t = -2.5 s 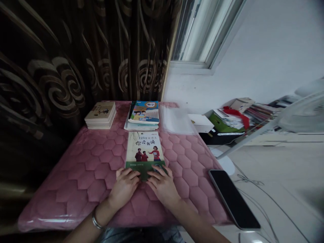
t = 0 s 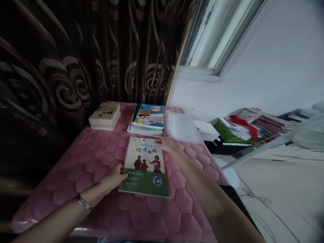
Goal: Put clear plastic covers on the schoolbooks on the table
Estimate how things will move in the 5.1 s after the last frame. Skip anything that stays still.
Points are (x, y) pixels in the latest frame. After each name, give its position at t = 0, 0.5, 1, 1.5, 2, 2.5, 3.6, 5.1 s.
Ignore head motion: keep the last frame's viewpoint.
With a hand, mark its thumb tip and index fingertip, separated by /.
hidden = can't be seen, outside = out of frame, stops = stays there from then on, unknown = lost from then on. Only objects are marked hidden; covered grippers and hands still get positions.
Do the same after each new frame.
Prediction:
green and cream schoolbook: (144, 164) (140, 164) (147, 151) (145, 150) stops
left hand: (128, 175)/(126, 171) (124, 147)/(127, 146) (134, 136)/(134, 135) (123, 141)/(122, 138) (119, 155)/(119, 154) (134, 165)/(135, 165) (118, 163)/(124, 163) (119, 161)/(123, 164)
right hand: (155, 142)/(155, 139) (166, 164)/(169, 167) (173, 154)/(169, 150) (170, 156)/(166, 154) (169, 156)/(165, 153) (142, 166)/(141, 164) (171, 167)/(164, 168) (173, 167)/(163, 167)

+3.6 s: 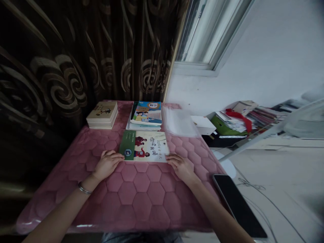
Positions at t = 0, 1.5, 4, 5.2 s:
green and cream schoolbook: (145, 146) (145, 145) (146, 156) (146, 155)
left hand: (119, 161)/(125, 161) (120, 159)/(124, 162) (127, 156)/(135, 154) (136, 181)/(139, 183)

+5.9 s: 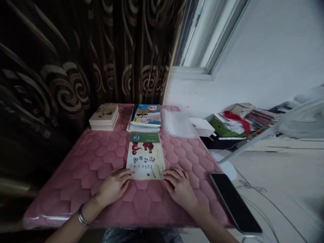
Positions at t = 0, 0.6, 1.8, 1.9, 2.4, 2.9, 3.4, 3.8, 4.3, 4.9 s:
green and cream schoolbook: (145, 155) (145, 154) (145, 155) (146, 155) (143, 157) (146, 148) stops
left hand: (129, 179)/(134, 178) (139, 178)/(140, 180) (134, 154)/(132, 158) unknown
right hand: (165, 179)/(162, 178) (151, 177)/(150, 179) (165, 166)/(163, 169) (166, 164)/(164, 167) (165, 142)/(163, 143) (165, 141)/(164, 140) (166, 141)/(165, 139) (166, 140)/(166, 139) (166, 140)/(167, 140) (169, 143)/(168, 142)

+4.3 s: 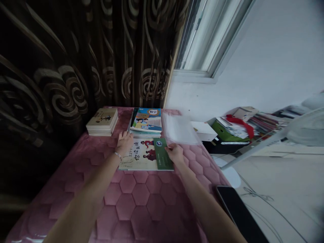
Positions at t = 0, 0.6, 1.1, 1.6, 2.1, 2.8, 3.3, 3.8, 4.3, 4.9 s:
left hand: (130, 138)/(133, 137) (137, 172)/(142, 169) (139, 170)/(143, 172) (126, 170)/(127, 173) (122, 170)/(123, 173) (137, 172)/(141, 169) (135, 170)/(136, 174) (122, 170)/(121, 173) (112, 169)/(114, 168) (149, 167)/(153, 163)
right hand: (167, 147)/(168, 147) (170, 150)/(169, 150) (145, 171)/(145, 173) (166, 170)/(165, 173) (171, 170)/(169, 173) (146, 174)/(144, 170) (149, 170)/(148, 172) (172, 170)/(170, 173) (174, 171)/(172, 170) (150, 150)/(147, 150)

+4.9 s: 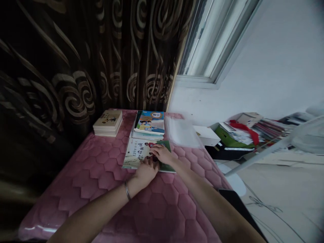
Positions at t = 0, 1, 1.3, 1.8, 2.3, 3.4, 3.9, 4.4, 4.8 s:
green and cream schoolbook: (149, 155) (140, 178) (147, 168) (157, 156) (157, 157) (151, 168) (152, 171) stops
left hand: (152, 168)/(156, 164) (120, 165)/(118, 162) (133, 155)/(132, 156) (138, 151)/(140, 152) (140, 156)/(141, 155) (130, 159)/(131, 155) (151, 171)/(152, 160) (130, 168)/(128, 161) (130, 169)/(127, 164)
right hand: (152, 151)/(149, 151) (148, 160)/(150, 165) (162, 157)/(161, 158) (175, 157)/(175, 159) (177, 158)/(173, 156) unknown

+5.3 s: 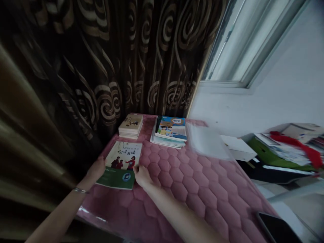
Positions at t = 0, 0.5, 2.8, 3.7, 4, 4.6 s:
green and cream schoolbook: (121, 164) (116, 156) (115, 154) stops
clear plastic book cover: (208, 142) (208, 142) (208, 142) (208, 142) (208, 138) (215, 136)
left hand: (105, 160)/(104, 160) (99, 155)/(98, 157) unknown
right hand: (135, 167)/(134, 169) (127, 160)/(126, 162) (134, 183)/(132, 170) (209, 156)/(207, 155) (216, 148)/(228, 152) (232, 137)/(231, 138)

